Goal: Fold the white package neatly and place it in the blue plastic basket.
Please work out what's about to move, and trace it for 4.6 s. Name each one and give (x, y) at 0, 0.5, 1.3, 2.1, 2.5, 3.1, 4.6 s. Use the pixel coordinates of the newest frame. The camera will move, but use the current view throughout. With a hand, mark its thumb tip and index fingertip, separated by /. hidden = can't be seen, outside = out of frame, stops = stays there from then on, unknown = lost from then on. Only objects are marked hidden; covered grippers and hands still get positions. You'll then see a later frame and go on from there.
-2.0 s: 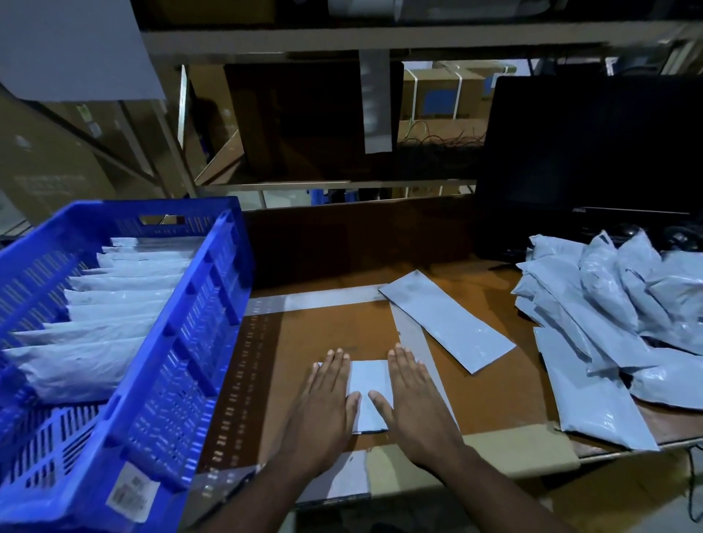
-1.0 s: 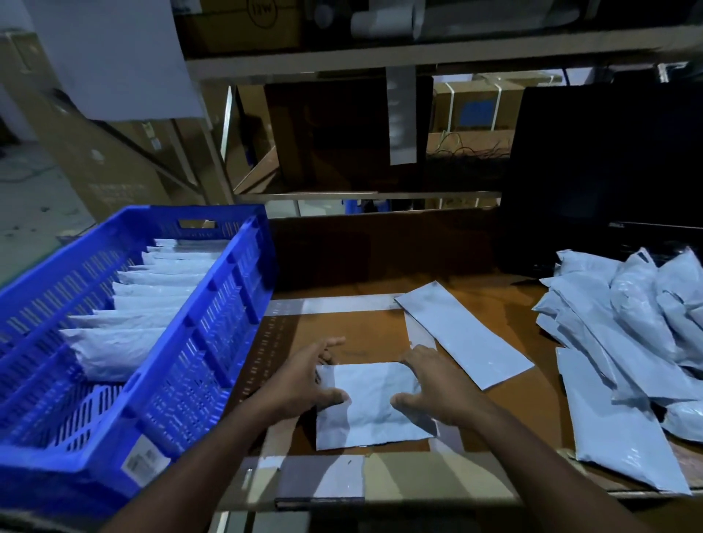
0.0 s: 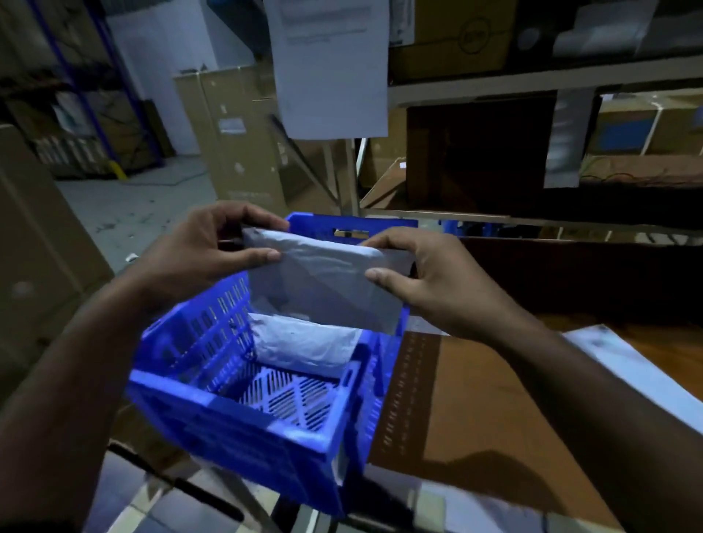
white plastic mailer package: (326, 281) (299, 354) (312, 360) hidden hidden (294, 350) (294, 350)
flat white mailer package: (643, 371) (643, 371) (643, 371) (643, 371) (646, 387) (591, 450) (587, 451)
left hand: (276, 261)/(287, 236) (269, 332)/(270, 322) (298, 332)/(296, 311) (579, 359)/(577, 342) (623, 394)/(609, 377) (583, 458)/(568, 416) (590, 451)/(528, 384)
right hand: (366, 271)/(358, 248) (327, 342)/(322, 323) (344, 324)/(338, 318) (659, 401)/(662, 394) (658, 428)/(656, 392) (650, 453)/(631, 422) (645, 442)/(647, 430)

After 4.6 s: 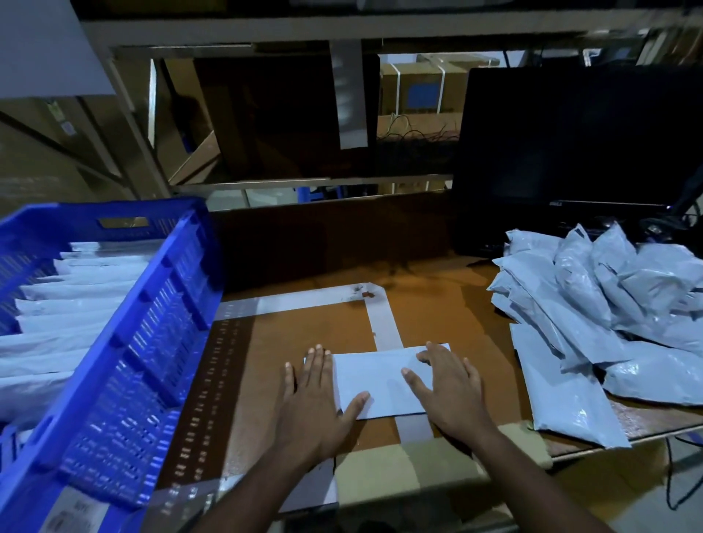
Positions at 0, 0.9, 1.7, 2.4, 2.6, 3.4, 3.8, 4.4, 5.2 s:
flat white mailer package: (381, 382) (376, 383) (382, 386) (370, 388) (360, 400) (366, 401) stops
left hand: (365, 390)/(326, 343) (373, 395)/(345, 349) (352, 416)/(326, 355) (323, 366)/(305, 331) (330, 370)/(313, 335) (359, 407)/(343, 361) (350, 407)/(324, 358) (368, 439)/(355, 390) (348, 408)/(320, 359)
right hand: (405, 366)/(414, 352) (393, 390)/(407, 348) (434, 420)/(432, 392) (425, 335)/(424, 331) (395, 362)/(397, 341) (372, 402)/(383, 356) (397, 394)/(403, 352) (388, 419)/(382, 377) (390, 397)/(407, 350)

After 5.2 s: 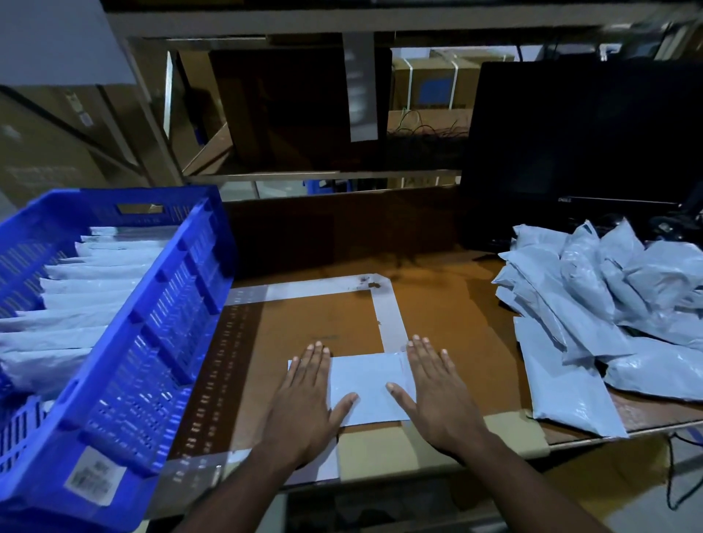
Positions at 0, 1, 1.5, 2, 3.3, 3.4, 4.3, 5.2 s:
flat white mailer package: (369, 388) (354, 371) (348, 345) (226, 299) (51, 386) (52, 387) (35, 393) (81, 357)
left hand: (352, 390)/(325, 345) (338, 403)/(320, 357) (300, 358)/(303, 346) (162, 236)/(172, 232) (6, 371)/(4, 356) (14, 374)/(10, 354) (11, 413)/(20, 330) (77, 360)/(57, 312)
right hand: (392, 382)/(411, 338) (395, 397)/(394, 390) (397, 334)/(396, 336) (306, 266)/(300, 250) (124, 347)/(116, 338) (125, 338)/(116, 338) (73, 397)/(104, 337) (119, 358)/(146, 319)

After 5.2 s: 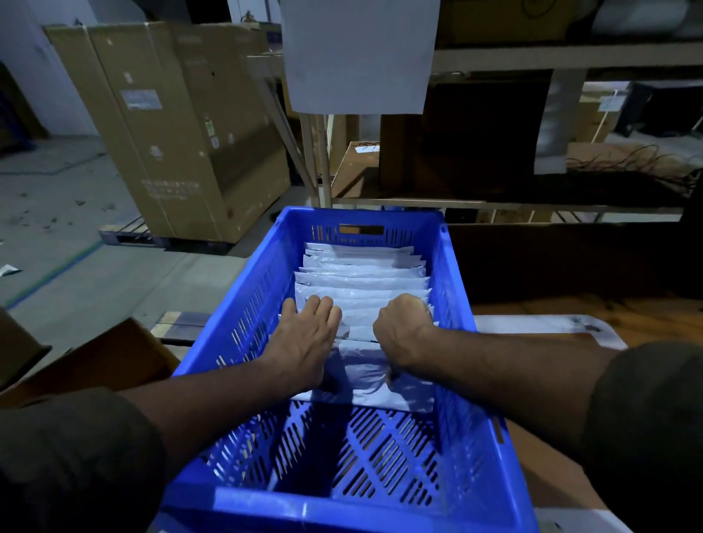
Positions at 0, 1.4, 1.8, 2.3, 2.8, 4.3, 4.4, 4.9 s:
flat white mailer package: (360, 376) (415, 394) stops
puffy white mailer package: outside outside outside outside outside (667, 427) stops
left hand: (338, 377)/(326, 326) (662, 310)/(651, 253) outside outside outside (678, 429)/(644, 391) (692, 430)/(647, 387) (677, 431)/(643, 388)
right hand: (382, 381)/(402, 342) (652, 334)/(663, 316) outside outside outside (681, 440)/(654, 412) (676, 433)/(652, 408) (675, 437)/(651, 410)

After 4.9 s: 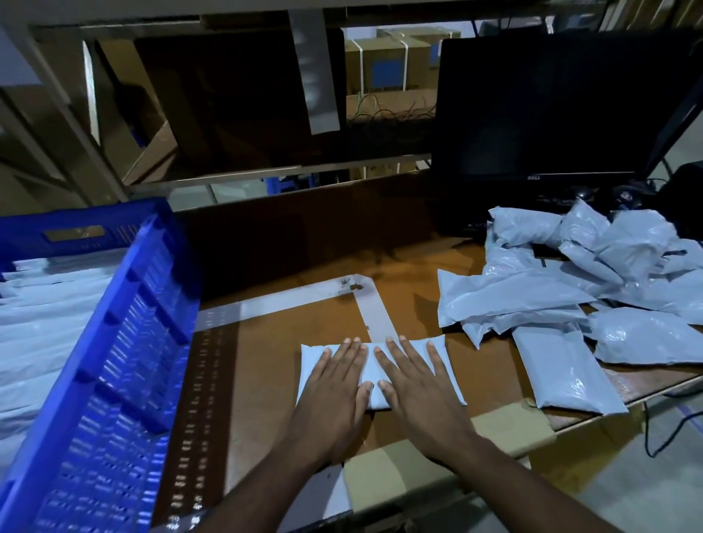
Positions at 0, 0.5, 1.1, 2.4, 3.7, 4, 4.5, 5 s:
left hand: (368, 382)/(364, 343) (371, 390)/(373, 366) (374, 393)/(375, 362) (367, 381)/(367, 346) (362, 396)/(331, 346) (363, 400)/(331, 342) (382, 416)/(371, 365) (365, 381)/(362, 349)
right hand: (383, 382)/(382, 357) (398, 371)/(386, 367) (396, 386)/(388, 352) (386, 383)/(380, 366) (395, 393)/(415, 340) (410, 378)/(417, 336) (395, 393)/(380, 372) (385, 373)/(381, 359)

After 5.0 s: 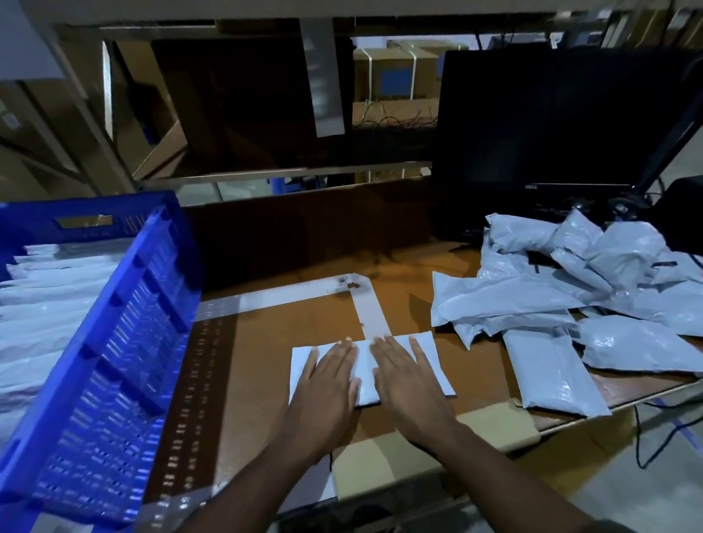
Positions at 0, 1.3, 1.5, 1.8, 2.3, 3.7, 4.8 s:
puffy white mailer package: (368, 370) (355, 373) (362, 352) (354, 375) stops
left hand: (357, 374)/(356, 345) (334, 411)/(318, 354) (298, 365)/(304, 334) (306, 367)/(282, 331) (346, 381)/(347, 346) (352, 403)/(349, 361) (346, 403)/(354, 367)
right hand: (376, 368)/(373, 355) (402, 393)/(397, 358) (411, 354)/(411, 320) (401, 334)/(410, 325) (368, 378)/(370, 349) (385, 384)/(378, 356) (374, 402)/(365, 369)

